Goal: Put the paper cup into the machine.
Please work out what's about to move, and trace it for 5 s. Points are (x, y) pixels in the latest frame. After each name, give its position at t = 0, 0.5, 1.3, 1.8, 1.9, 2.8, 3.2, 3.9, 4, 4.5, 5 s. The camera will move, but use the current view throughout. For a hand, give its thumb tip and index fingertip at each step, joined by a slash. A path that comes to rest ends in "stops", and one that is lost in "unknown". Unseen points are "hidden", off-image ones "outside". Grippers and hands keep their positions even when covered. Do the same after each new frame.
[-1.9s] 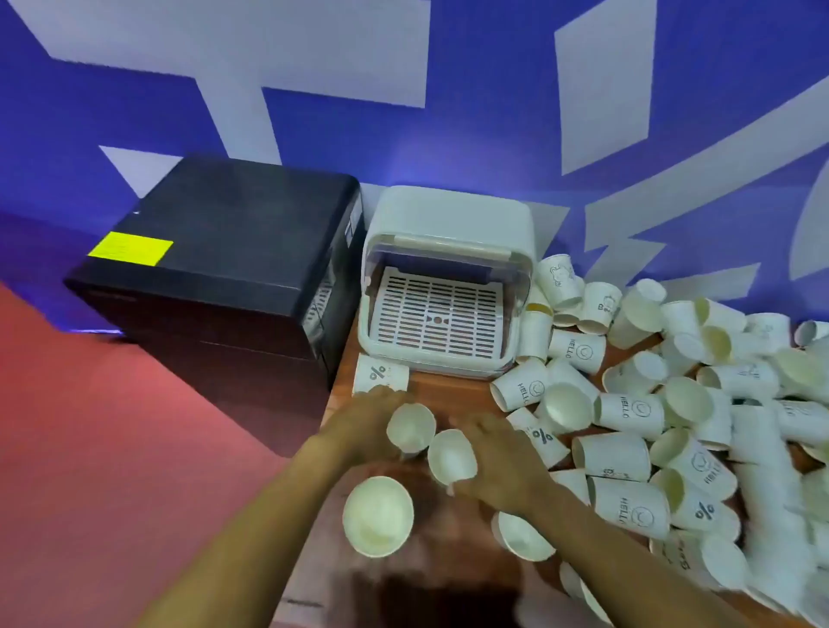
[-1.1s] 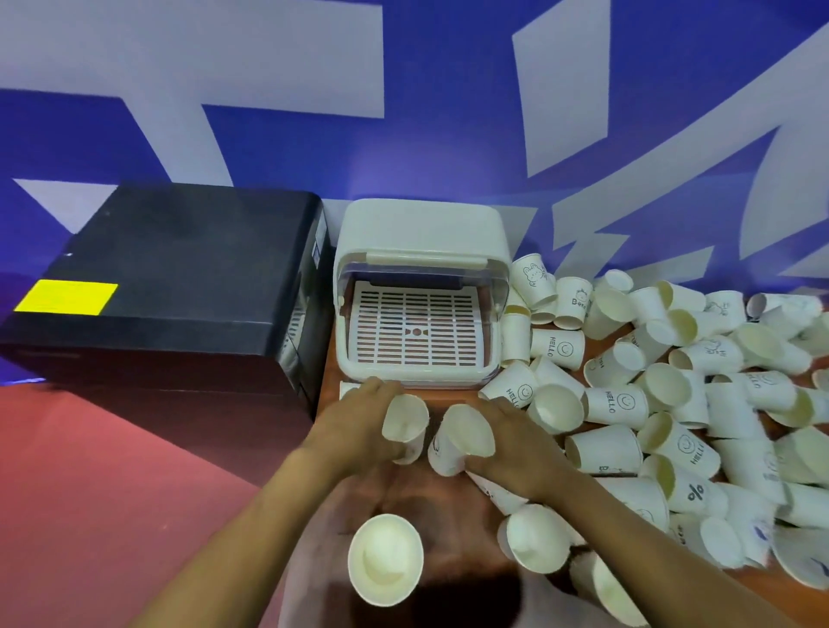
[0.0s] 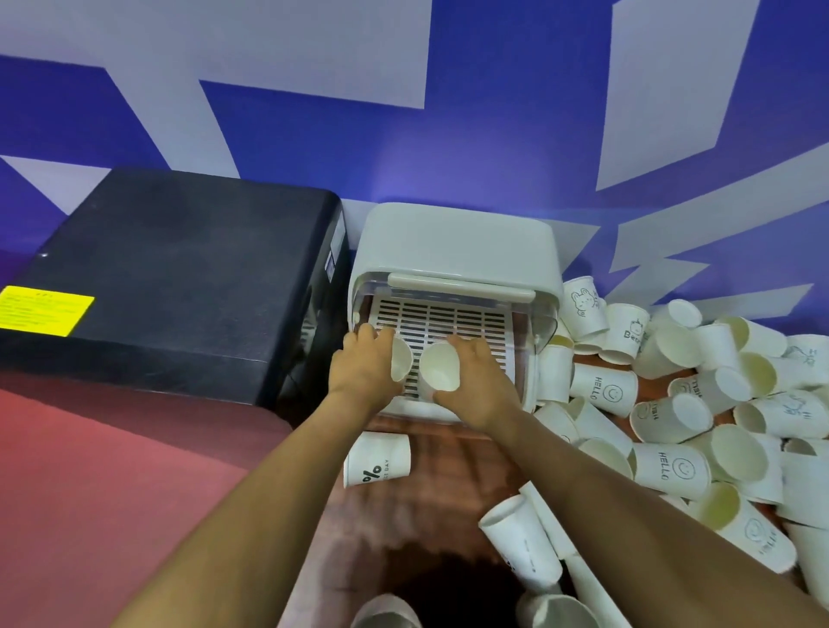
white paper cup: (399, 359) (397, 364) (386, 384) (386, 384) (386, 384) (386, 384) (386, 384) hidden hidden hidden hidden
white paper cup: (438, 369) (437, 377) (440, 395) (440, 395) (440, 395) (440, 395) (440, 395) hidden hidden hidden hidden
paper cup with percent sign: (377, 460) (377, 460) (377, 460) (370, 474) (367, 472) (374, 343) (383, 351) (385, 365) stops
white paper cup: (521, 541) (521, 541) (515, 528) (512, 525) (508, 516) (452, 349) (448, 363) (444, 377) stops
left hand: (403, 379)/(388, 330) (400, 385)/(385, 327) (362, 460)/(344, 458) (357, 472)/(353, 478) (355, 469)/(351, 476) (381, 353)/(379, 351) (380, 366)/(379, 369) (459, 473)/(474, 433) (500, 519)/(514, 472) outside outside
right hand: (428, 390)/(450, 333) (422, 404)/(446, 335) (509, 534)/(496, 492) (521, 522)/(506, 502) (524, 520)/(505, 499) (467, 377)/(467, 369) (463, 384)/(459, 379) (571, 494)/(566, 477) (599, 533)/(594, 515) outside outside

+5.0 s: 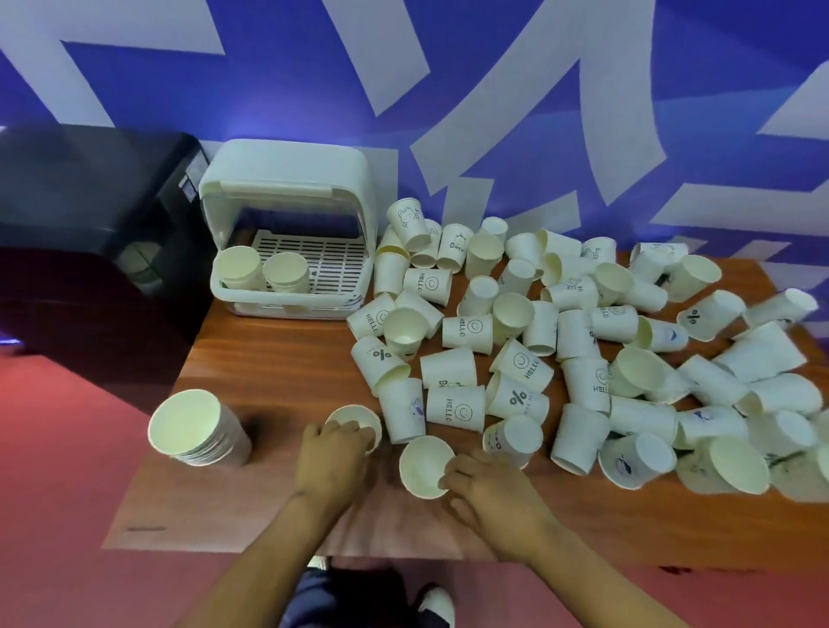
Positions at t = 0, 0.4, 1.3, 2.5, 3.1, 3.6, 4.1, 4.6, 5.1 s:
white printed paper cup: (354, 425) (363, 435) (231, 274) (226, 245) (230, 254) (235, 261) stops
paper cup with HELLO smiley: (426, 466) (427, 464) (321, 321) (286, 252) (283, 268) stops
paper cup with percent sign: (380, 364) (380, 364) (380, 364) (380, 364) (380, 364) (380, 364) (385, 374) stops
left hand: (365, 464)/(367, 456) (357, 439)/(367, 434) (205, 260)/(222, 245) (209, 252)/(221, 253) (227, 263)/(238, 256) (280, 278)/(295, 271) (357, 347)/(383, 331) (361, 422)/(393, 363) (379, 385)/(391, 350)
right hand: (456, 527)/(443, 505) (453, 496)/(446, 491) (325, 308)/(321, 298) (289, 260)/(289, 260) (297, 277)/(291, 271) (391, 317)/(389, 311) (419, 347)/(409, 327) (423, 347)/(411, 336) (433, 333)/(426, 331)

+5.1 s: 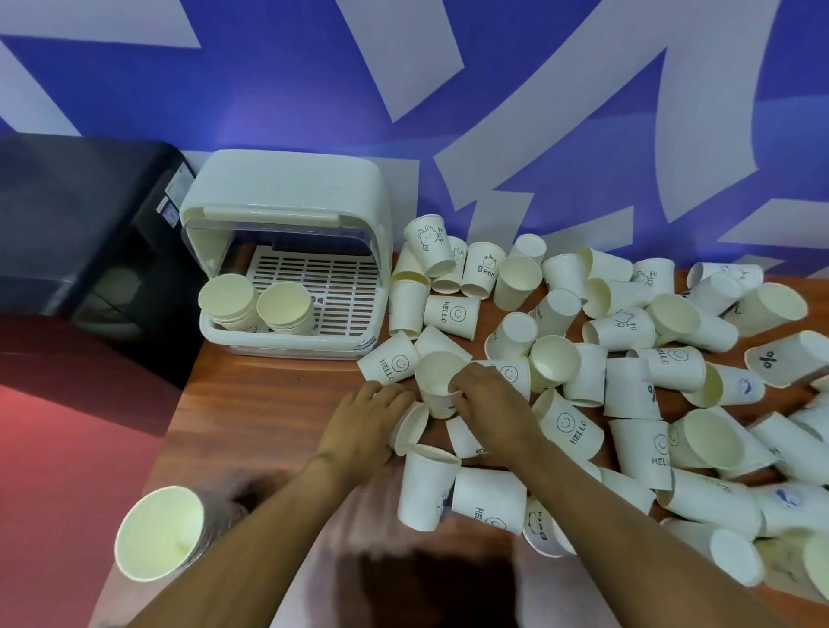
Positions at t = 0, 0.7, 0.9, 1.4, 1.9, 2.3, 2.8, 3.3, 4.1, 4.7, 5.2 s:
paper cup with percent sign: (407, 426) (309, 330) (248, 303) (196, 275) (222, 288) (225, 292) (225, 301) stops
white printed paper cup: (439, 381) (379, 333) (336, 313) (281, 279) (279, 294) (286, 304) stops
paper cup with blue logo: (426, 487) (426, 487) (426, 487) (426, 487) (426, 487) (426, 487) (426, 487) (408, 467) (403, 449) (322, 371) (202, 296)
paper cup with HELLO smiley: (490, 499) (490, 499) (490, 499) (490, 499) (490, 499) (490, 499) (490, 499) (490, 499) (475, 493) (399, 391) (304, 322)
left hand: (394, 453)/(409, 409) (305, 361)/(290, 287) (242, 330)/(220, 264) (193, 299)/(172, 239) (230, 300)/(203, 255) (226, 316)/(208, 259) (295, 359)/(298, 286) (423, 445)/(400, 397) (419, 465)/(392, 415) (320, 391)/(308, 322) (203, 316)/(175, 260)
right hand: (459, 392)/(451, 386) (399, 334)/(398, 328) (343, 318)/(346, 309) (275, 300)/(291, 292) (270, 310)/(284, 300) (284, 322)/(292, 296) (419, 394)/(422, 364) (494, 475)/(496, 428) (490, 518)/(481, 453) (389, 418)/(418, 350) (282, 340)/(317, 269)

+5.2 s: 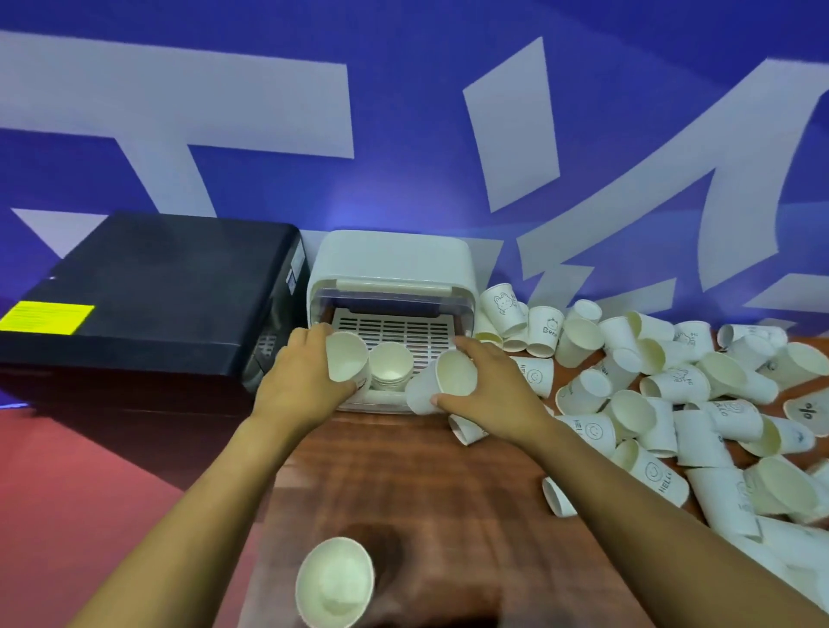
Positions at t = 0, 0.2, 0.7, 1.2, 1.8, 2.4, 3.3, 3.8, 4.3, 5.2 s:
paper cup with blue logo: (346, 357) (330, 341) (340, 340) (345, 357) (329, 359) (329, 359) (329, 359) (329, 359) (329, 359) hidden
paper cup with HELLO smiley: (440, 381) (414, 359) (393, 343) (386, 360) stops
white printed paper cup: (560, 496) (560, 496) (560, 496) (560, 496) (560, 496) (560, 496) (593, 486) (588, 498) (543, 475) (354, 365)
paper cup with cartoon and lettering: (653, 581) (653, 581) (653, 581) (653, 581) (653, 581) (653, 581) (653, 576) (671, 560) (614, 468) (448, 408)
left hand: (362, 375)/(333, 327) (337, 358)/(318, 305) (350, 350)/(328, 308) (352, 372)/(330, 326) (402, 382)/(385, 326) (533, 469)/(516, 407) (610, 516)/(583, 457) (612, 529)/(574, 461) (565, 507)/(524, 433) (365, 393)/(340, 327)
right hand: (433, 397)/(451, 334) (398, 380)/(417, 321) (381, 362)/(399, 307) (376, 374)/(390, 327) (447, 416)/(455, 367) (603, 485)/(597, 452) (682, 603)/(646, 534) (708, 598)/(693, 537) (632, 497)/(628, 443) (432, 427)/(462, 371)

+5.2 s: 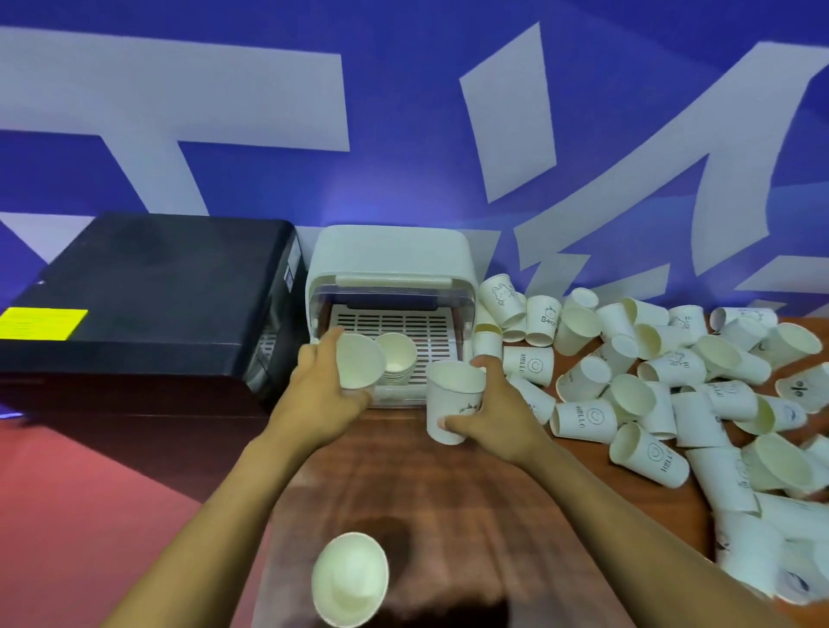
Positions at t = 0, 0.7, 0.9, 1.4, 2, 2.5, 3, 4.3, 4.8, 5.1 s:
white printed paper cup: (359, 361) (344, 335) (342, 335) (343, 341) (345, 352) stops
paper cup with cartoon and lettering: (453, 400) (458, 340) (427, 334) (399, 345) (392, 354) stops
paper cup with blue logo: (676, 530) (676, 530) (676, 530) (676, 530) (676, 530) (676, 530) (676, 530) (721, 524) (699, 567) (686, 558)
paper cup with HELLO smiley: (721, 479) (721, 479) (721, 479) (721, 479) (721, 479) (721, 479) (721, 479) (716, 471) (688, 466) (682, 464)
left hand: (372, 388)/(343, 324) (367, 353)/(326, 305) (365, 352)/(324, 309) (369, 353)/(328, 326) (361, 369)/(319, 323) (517, 394)/(487, 327) (672, 516)/(646, 449) (757, 549)/(706, 496) (740, 596)/(684, 521) (720, 589)/(675, 507)
right hand: (440, 420)/(467, 363) (457, 369)/(462, 303) (430, 359)/(431, 296) (404, 364)/(406, 310) (415, 380)/(411, 328) (578, 427)/(572, 379) (743, 478)/(729, 441) (756, 491)/(744, 444) (715, 489)/(714, 447) (707, 493)/(713, 451)

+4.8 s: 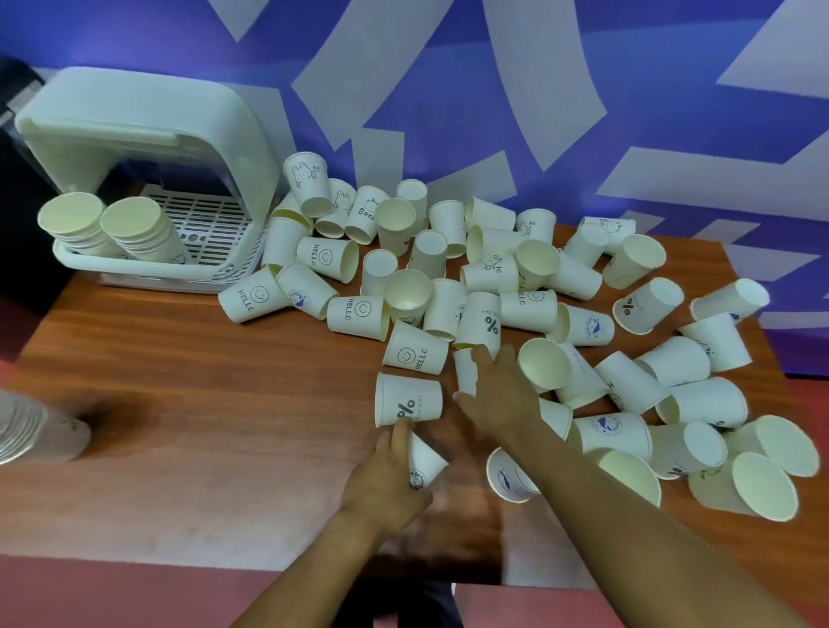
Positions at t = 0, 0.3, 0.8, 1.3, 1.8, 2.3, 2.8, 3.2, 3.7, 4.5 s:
paper cup with blue logo: (422, 461) (405, 450) (360, 410) (307, 377) (241, 336) (196, 312) (105, 234) (22, 184) (32, 184) (66, 208)
paper cup with HELLO smiley: (466, 372) (461, 369) (450, 384) (433, 363) (390, 328) (315, 292) (222, 243) (153, 213) (119, 188) (140, 225)
left hand: (430, 487)/(412, 416) (407, 478)/(398, 402) (364, 430)/(353, 368) (308, 403)/(295, 339) (236, 359)/(222, 312) (212, 329)/(166, 287) (112, 250)/(68, 190) (25, 197)/outside (34, 201)/outside (82, 232)/(46, 185)
right hand: (456, 389)/(476, 349) (451, 394)/(474, 354) (429, 401)/(467, 341) (408, 383)/(449, 326) (363, 349)/(396, 288) (285, 280)/(323, 256) (191, 243)/(217, 185) (126, 225)/(144, 161) (78, 200)/(118, 148) (133, 247)/(152, 201)

